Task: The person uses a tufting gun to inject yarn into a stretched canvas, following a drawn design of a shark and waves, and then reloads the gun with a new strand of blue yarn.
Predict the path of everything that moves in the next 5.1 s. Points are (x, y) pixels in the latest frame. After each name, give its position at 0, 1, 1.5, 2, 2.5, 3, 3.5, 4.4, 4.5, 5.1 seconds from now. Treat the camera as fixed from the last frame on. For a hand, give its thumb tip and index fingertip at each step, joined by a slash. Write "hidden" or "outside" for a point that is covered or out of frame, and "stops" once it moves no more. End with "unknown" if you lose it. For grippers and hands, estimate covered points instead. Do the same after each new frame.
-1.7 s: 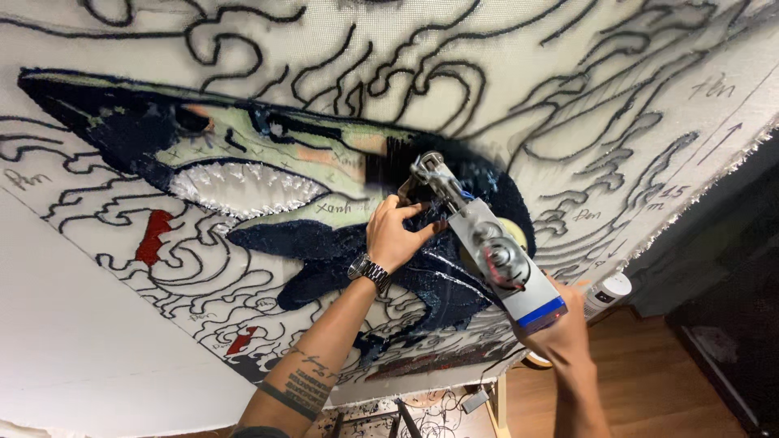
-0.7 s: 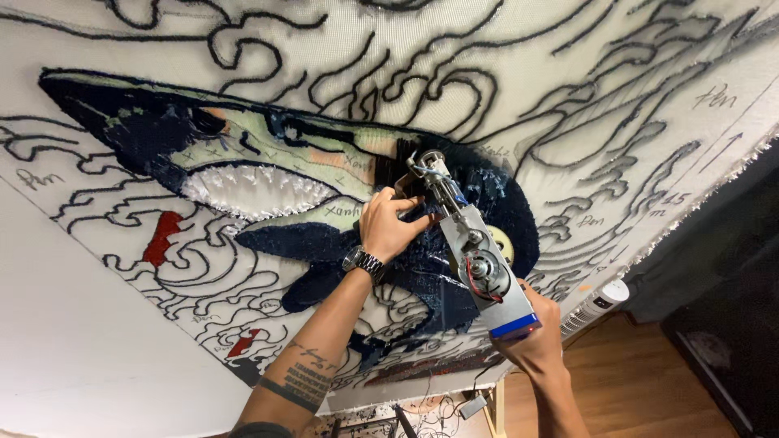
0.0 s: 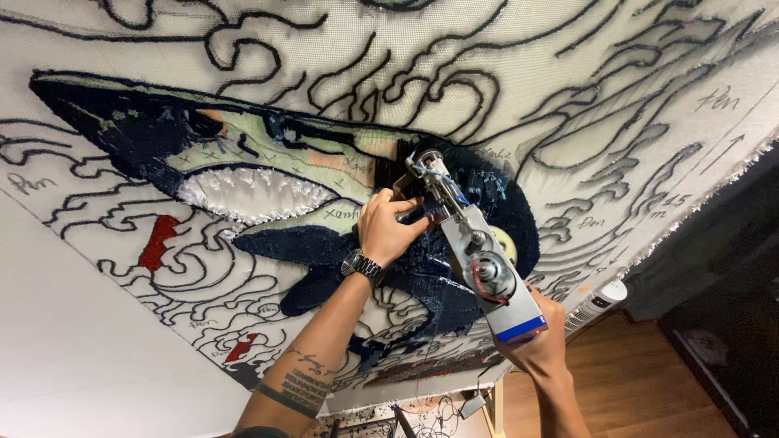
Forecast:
silver tufting gun with blue handle: (480, 253) (478, 251) (479, 252) (475, 250) (479, 248) (519, 243) (501, 248) (592, 307) (607, 322) (594, 342)
blue yarn strand: (450, 189) (449, 185) (449, 182) (441, 180) (443, 178) hidden hidden (483, 194) (493, 200) (481, 220)
left hand: (435, 218)/(418, 206) (434, 213)/(414, 199) (435, 214)/(417, 201) (434, 213)/(413, 204) (435, 215)/(415, 204) (458, 224)/(447, 219) (449, 219)/(429, 214) (505, 280)/(500, 262) (510, 286)/(509, 273) (496, 309)/(493, 300)
right hand: (494, 314)/(505, 301) (489, 313)/(509, 321) (494, 315)/(518, 325) (492, 321)/(504, 281) (491, 311)/(501, 282) (523, 325)/(502, 295) (513, 315)/(525, 304) (606, 403)/(578, 361) (622, 424)/(589, 378) outside/(570, 396)

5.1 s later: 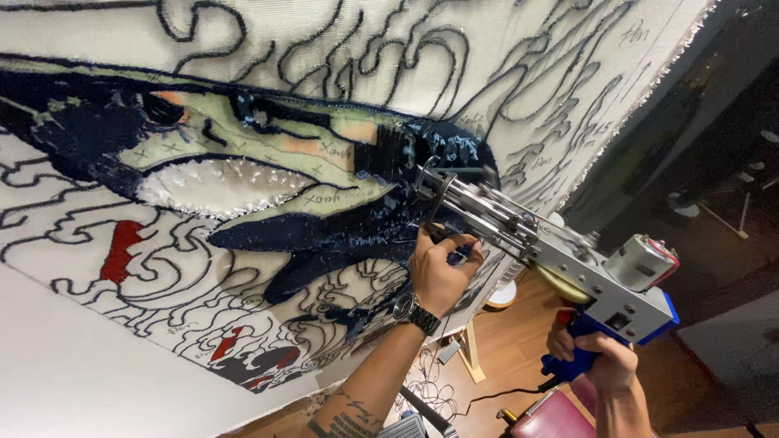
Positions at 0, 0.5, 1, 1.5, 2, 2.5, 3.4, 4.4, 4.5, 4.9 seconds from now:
silver tufting gun with blue handle: (564, 258) (556, 254) (558, 257) (556, 254) (559, 254) (567, 261) (575, 270) (571, 275) stops
blue yarn strand: (453, 170) (449, 166) (451, 183) (455, 178) (457, 180) (454, 188) (462, 191) (459, 195) (463, 195) (442, 210)
left hand: (479, 248)/(474, 242) (471, 254)/(469, 244) (406, 196)/(413, 190) (413, 196)/(419, 187) (416, 202)/(416, 187) (422, 202)/(420, 200) (432, 209)/(418, 184) (437, 186)/(443, 186) (444, 184)/(449, 184) (411, 216)/(413, 215)
right hand: (582, 340)/(549, 307) (565, 322)/(540, 302) (584, 329)/(551, 312) (589, 322)/(557, 309) (593, 323)/(563, 311) (593, 335)/(557, 315) (602, 347)/(566, 319) (604, 354)/(570, 328) (602, 355)/(570, 327) (598, 357)/(569, 329)

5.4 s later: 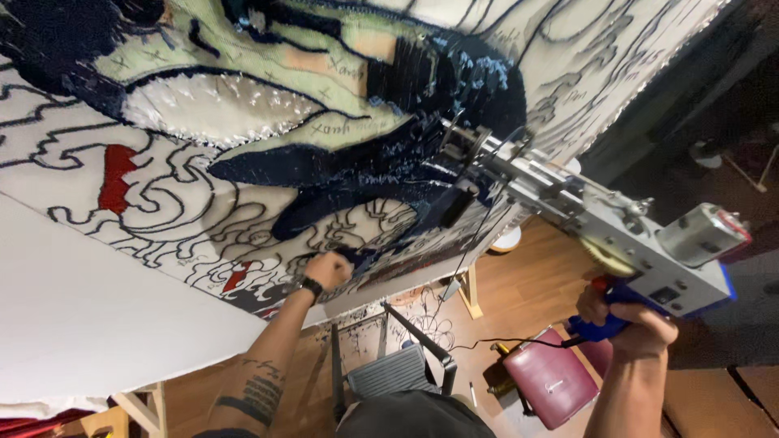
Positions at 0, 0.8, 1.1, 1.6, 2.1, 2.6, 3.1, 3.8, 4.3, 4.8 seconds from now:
silver tufting gun with blue handle: (596, 221) (536, 233) (508, 255) (483, 279) (485, 309) (499, 337) (485, 336) (456, 345) (457, 348) (437, 369)
blue yarn strand: (470, 249) (435, 269) (424, 275) (404, 291) (418, 288) (420, 296) (421, 306) hidden hidden hidden
left hand: (345, 270)/(348, 277) (372, 230)/(383, 232) (400, 229)/(404, 219) (384, 248)/(394, 253) (396, 252)/(406, 264) (412, 270)/(421, 279) (396, 286)/(398, 267) (383, 306)/(389, 314) (390, 339)/(388, 324) (373, 355)/(384, 351)
right hand: (621, 310)/(593, 279) (573, 302)/(541, 274) (565, 311)/(524, 291) (527, 322)/(536, 308) (496, 346)/(514, 336) (414, 358)/(417, 362) (391, 346)/(397, 344) (513, 373)/(534, 365) (489, 373)/(501, 353) (476, 385)/(480, 370)

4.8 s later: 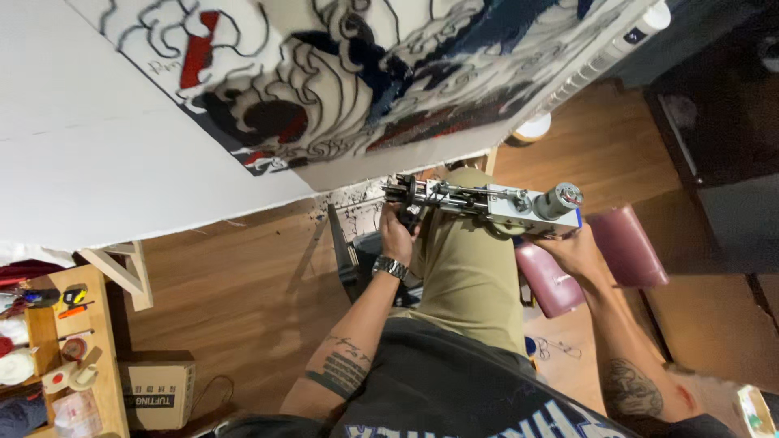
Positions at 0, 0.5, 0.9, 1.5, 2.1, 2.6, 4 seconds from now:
silver tufting gun with blue handle: (493, 207) (489, 189) (502, 169) stops
blue yarn strand: hidden hidden hidden (433, 195) (429, 201) (456, 202) (445, 130)
left hand: (390, 204)/(404, 201) (379, 207)/(395, 210) (366, 254)/(365, 266) (436, 233)/(434, 235) (424, 202)/(430, 201) (434, 205)/(437, 204) (400, 181)/(400, 172)
right hand: (529, 239)/(536, 223) (552, 237)/(561, 229) (505, 225)/(502, 234) (440, 198)/(437, 188) (433, 210)/(429, 197) (472, 207)/(476, 203) (461, 132)/(454, 130)

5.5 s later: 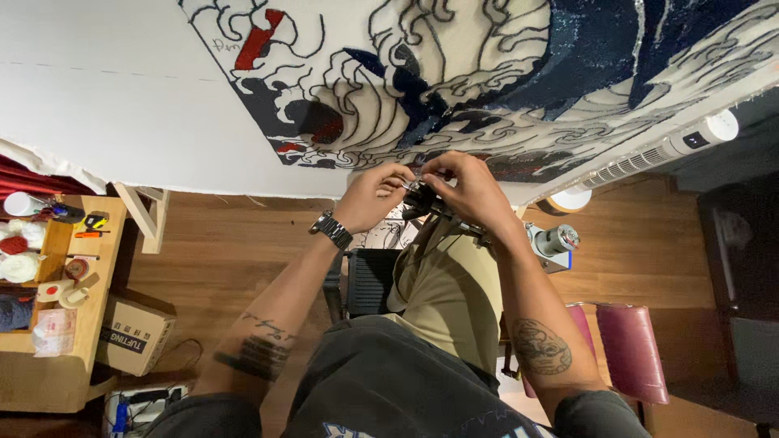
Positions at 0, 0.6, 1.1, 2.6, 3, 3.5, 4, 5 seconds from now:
blue yarn strand: (417, 172) (423, 174) (424, 169) (431, 178) (426, 190) (419, 205) (414, 190) (422, 196)
left hand: (405, 189)/(414, 174) (416, 186)/(419, 178) (419, 181)/(418, 180) (425, 187)/(429, 180) (424, 192)/(418, 187) (409, 222)/(408, 224) (403, 192)/(409, 185) (342, 253)/(336, 265)
right hand: (429, 180)/(423, 174) (429, 173)/(427, 171) (432, 176)/(426, 164) (432, 182)/(430, 189) (433, 189)/(426, 187) (430, 194)/(420, 188) (427, 193)/(419, 186) (430, 200)/(428, 195)

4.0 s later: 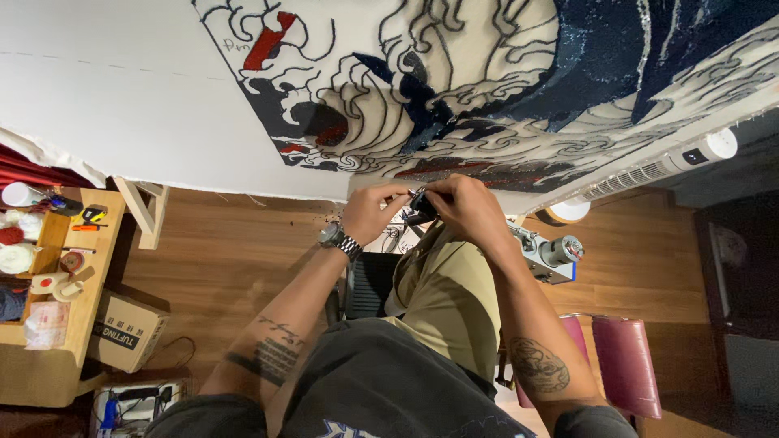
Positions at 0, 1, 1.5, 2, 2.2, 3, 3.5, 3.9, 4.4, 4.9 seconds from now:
silver tufting gun with blue handle: (519, 241) (519, 241) (519, 241) (519, 241) (519, 241) (519, 241) (519, 241) (491, 239) (495, 247) (502, 237)
blue yarn strand: (416, 193) (424, 200) (436, 209) (428, 205) (434, 194) (667, 51) hidden hidden hidden hidden
small thread snips: hidden hidden hidden (390, 226) (399, 219) (398, 212) (393, 227) (399, 232) (404, 222) (409, 211)
left hand: (406, 195)/(412, 188) (340, 255)/(334, 266) (370, 278)/(364, 285) (396, 241)/(398, 210) (410, 227)/(416, 206) (407, 221)/(409, 215) (409, 226)/(410, 221) (414, 235)/(416, 223) (411, 242)/(411, 239) (436, 228)/(418, 250)
right hand: (430, 197)/(422, 190) (433, 205)/(431, 199) (444, 216)/(442, 207) (444, 204)/(439, 197) (449, 190)/(443, 185) (628, 37)/(617, 24) (585, 196)/(563, 165) (558, 298)/(549, 269) (503, 299)/(517, 274) (507, 283)/(522, 264)

